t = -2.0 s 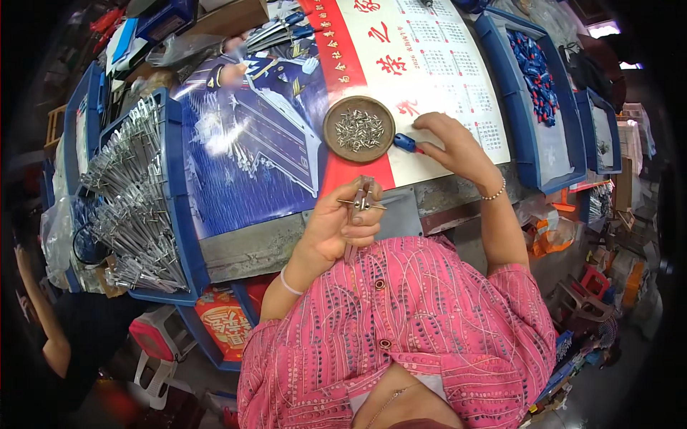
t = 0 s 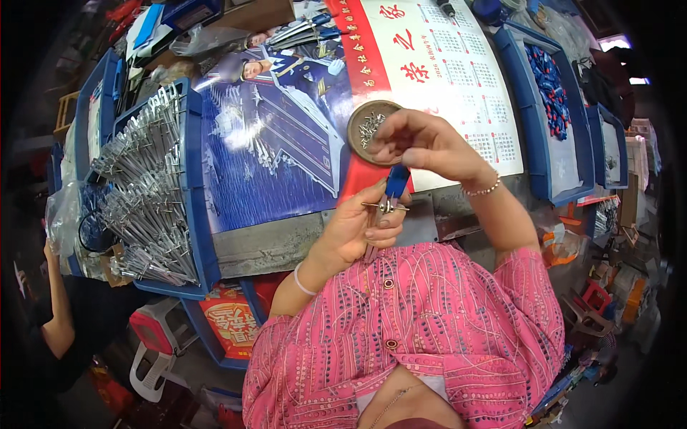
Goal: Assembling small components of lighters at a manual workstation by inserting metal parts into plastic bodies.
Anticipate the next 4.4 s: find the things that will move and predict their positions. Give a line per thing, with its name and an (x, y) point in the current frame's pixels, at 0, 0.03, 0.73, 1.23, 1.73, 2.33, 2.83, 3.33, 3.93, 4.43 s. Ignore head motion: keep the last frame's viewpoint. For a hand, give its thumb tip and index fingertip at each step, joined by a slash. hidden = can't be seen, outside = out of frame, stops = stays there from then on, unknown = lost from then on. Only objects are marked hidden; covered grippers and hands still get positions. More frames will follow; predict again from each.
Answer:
metal compass legs with cross screw: (380, 220) (380, 219) (378, 216) (376, 214) (373, 215) (360, 207) (334, 191) (321, 179) (330, 189) (340, 187)
blue plastic head with red tip: (397, 180) (397, 178) (386, 179) (381, 178) (375, 178) (362, 169) (329, 147) (312, 129) (325, 144) (337, 145)
left hand: (380, 180)/(404, 198) (379, 181)/(403, 198) (371, 169)/(392, 188) (363, 166)/(392, 183) (358, 170)/(391, 181) (346, 161)/(374, 177) (310, 141)/(344, 159) (296, 123)/(333, 137) (309, 139)/(339, 154) (318, 139)/(350, 155)
right hand: (408, 166)/(384, 144) (412, 153)/(386, 135) (382, 102)/(369, 112) (373, 103)/(362, 114) (355, 105)/(347, 119) (337, 92)/(330, 107) (365, 70)/(356, 69) (381, 132)/(380, 122) (375, 141)/(376, 135) (381, 133)/(384, 125)

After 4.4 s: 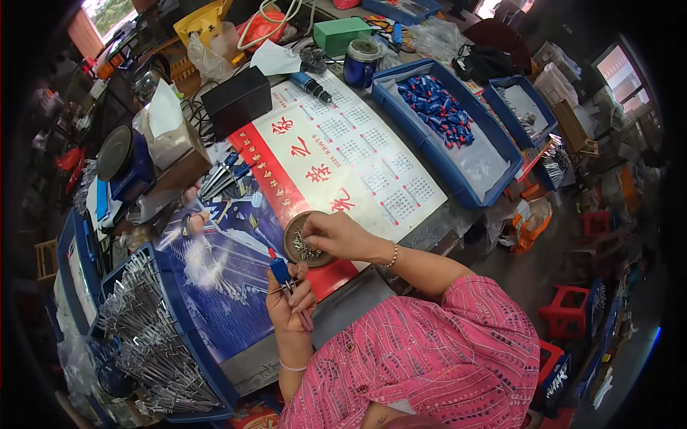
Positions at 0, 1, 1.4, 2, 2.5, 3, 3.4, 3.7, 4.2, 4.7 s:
metal compass legs with cross screw: (295, 299) (306, 303) (307, 303) (315, 301) (316, 298) (325, 297) (312, 309) (313, 307) (319, 319) (319, 318)
blue plastic head with red tip: (279, 269) (292, 274) (295, 274) (308, 274) (307, 271) (318, 278) (309, 282) (304, 280) (312, 291) (313, 288)
left hand: (265, 269)/(291, 273) (280, 280)/(301, 267) (285, 279)/(302, 275) (303, 283)/(311, 273) (297, 279)/(315, 270) (312, 281)/(324, 276) (295, 288)/(311, 281) (293, 287)/(310, 282) (298, 297)/(314, 293) (295, 290)/(320, 288)
right hand: (310, 242)/(310, 235) (305, 280)/(302, 275) (307, 280)/(304, 274) (317, 274)/(323, 269) (316, 274)/(319, 271) (324, 285)/(313, 268) (313, 292)/(303, 281) (309, 288)/(300, 277) (314, 302)/(304, 292) (323, 277)/(310, 267)

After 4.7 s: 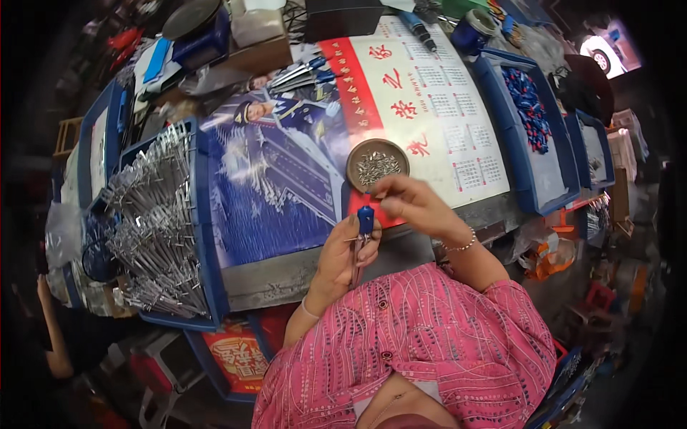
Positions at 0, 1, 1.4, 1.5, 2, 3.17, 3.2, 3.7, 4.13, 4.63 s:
metal compass legs with cross screw: (359, 253) (343, 242) (344, 243) (344, 243) (348, 242) (361, 249) (360, 249) (367, 246) (372, 257) (368, 247)
blue plastic head with red tip: (365, 219) (341, 207) (341, 207) (342, 208) (345, 207) (366, 213) (365, 213) (370, 214) (376, 220) (376, 215)
left hand: (346, 214)/(371, 222) (324, 203)/(351, 205) (325, 202)/(350, 206) (324, 204)/(350, 207) (332, 207)/(348, 206) (352, 206)/(377, 214) (350, 205)/(375, 213) (363, 208)/(377, 215) (373, 217)/(386, 227) (356, 202)/(384, 209)
right hand: (383, 211)/(372, 196) (383, 164)/(385, 160) (352, 197)/(355, 187) (350, 197)/(352, 186) (351, 199)/(355, 183) (351, 152)/(356, 165) (349, 154)/(353, 166) (343, 160)/(347, 171) (347, 169)/(351, 182) (365, 148)/(362, 162)

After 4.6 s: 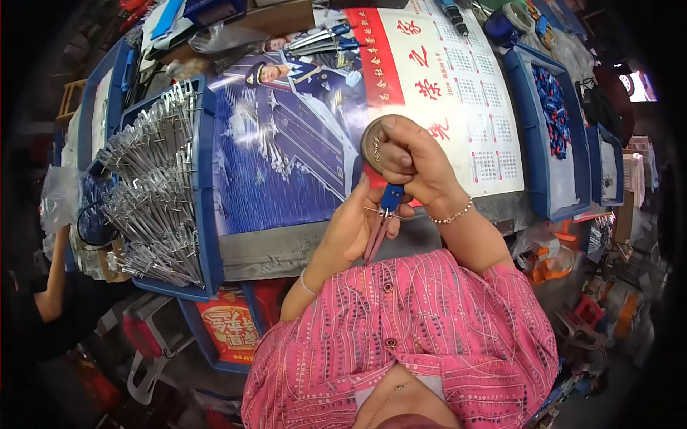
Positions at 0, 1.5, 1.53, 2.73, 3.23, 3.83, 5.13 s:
metal compass legs with cross screw: (379, 228) (396, 223) (393, 224) (372, 232) (381, 231) stops
left hand: (371, 180)/(400, 190) (396, 194)/(403, 206) (396, 194)/(404, 205) (381, 189)/(396, 198) (387, 201)/(393, 213) (373, 185)/(400, 195) (378, 191)/(402, 203)
right hand: (390, 124)/(386, 138) (386, 133)/(383, 145) (385, 133)/(383, 145) (363, 135)/(361, 147) (363, 141)/(362, 154) (380, 130)/(376, 143) (376, 126)/(375, 143)

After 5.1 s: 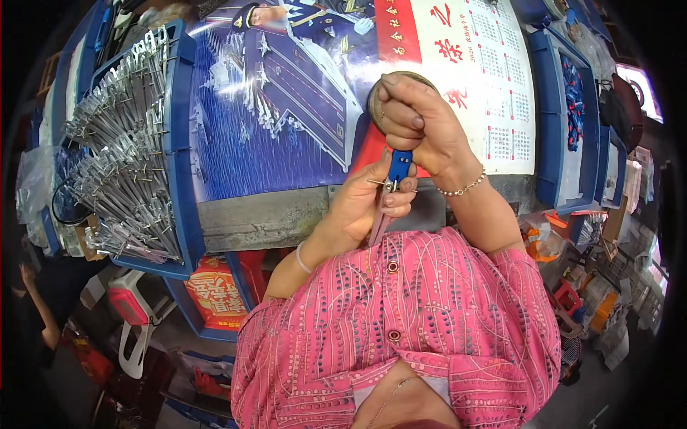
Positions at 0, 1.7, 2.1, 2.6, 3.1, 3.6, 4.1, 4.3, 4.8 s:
metal compass legs with cross screw: (384, 204) (373, 177) (362, 164) (338, 22) (325, 7) (329, 15) (326, 14) (324, 14) (328, 8)
blue plastic head with red tip: (399, 165) (383, 132) (367, 122) (384, 16) (366, 3) (369, 4) (369, 7) stops
left hand: (387, 155)/(412, 172) (365, 122)/(406, 138) (332, 96)/(392, 109) (252, 107)/(282, 90) (308, 141)/(318, 122) (319, 148)/(329, 130) (325, 147)/(335, 130) (329, 147)/(339, 130) (334, 151)/(347, 135)
right hand: (394, 80)/(390, 99) (392, 77)/(383, 73) (388, 132)/(363, 114) (388, 25)/(383, 10) (368, 11)/outside (376, 11)/outside (378, 14)/(379, 2) stops

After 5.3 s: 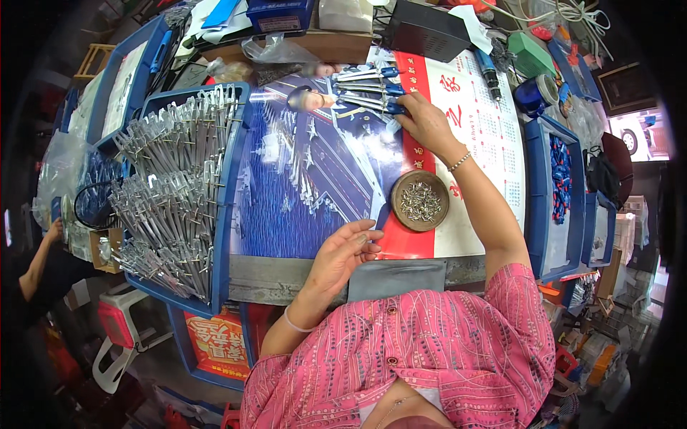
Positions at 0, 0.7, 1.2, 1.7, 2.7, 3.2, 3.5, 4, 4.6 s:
metal compass legs with cross screw: hidden hidden hidden hidden (182, 282) (252, 290) (311, 269) (352, 247) (402, 264)
left hand: (362, 237)/(371, 224) (295, 271)/(296, 251) (166, 294)/(156, 285) (172, 278)/(162, 270) (172, 276)/(171, 270) (234, 261)/(235, 251) (299, 238)/(307, 226) (354, 244)/(351, 227) (396, 252)/(410, 243)
right hand: (400, 117)/(401, 103) (358, 170)/(356, 159) (322, 242)/(312, 233) (333, 260)/(324, 248) (297, 288)/(285, 280) (263, 306)/(254, 286) (313, 286)/(303, 281) (365, 275)/(366, 264) (418, 233)/(420, 241)

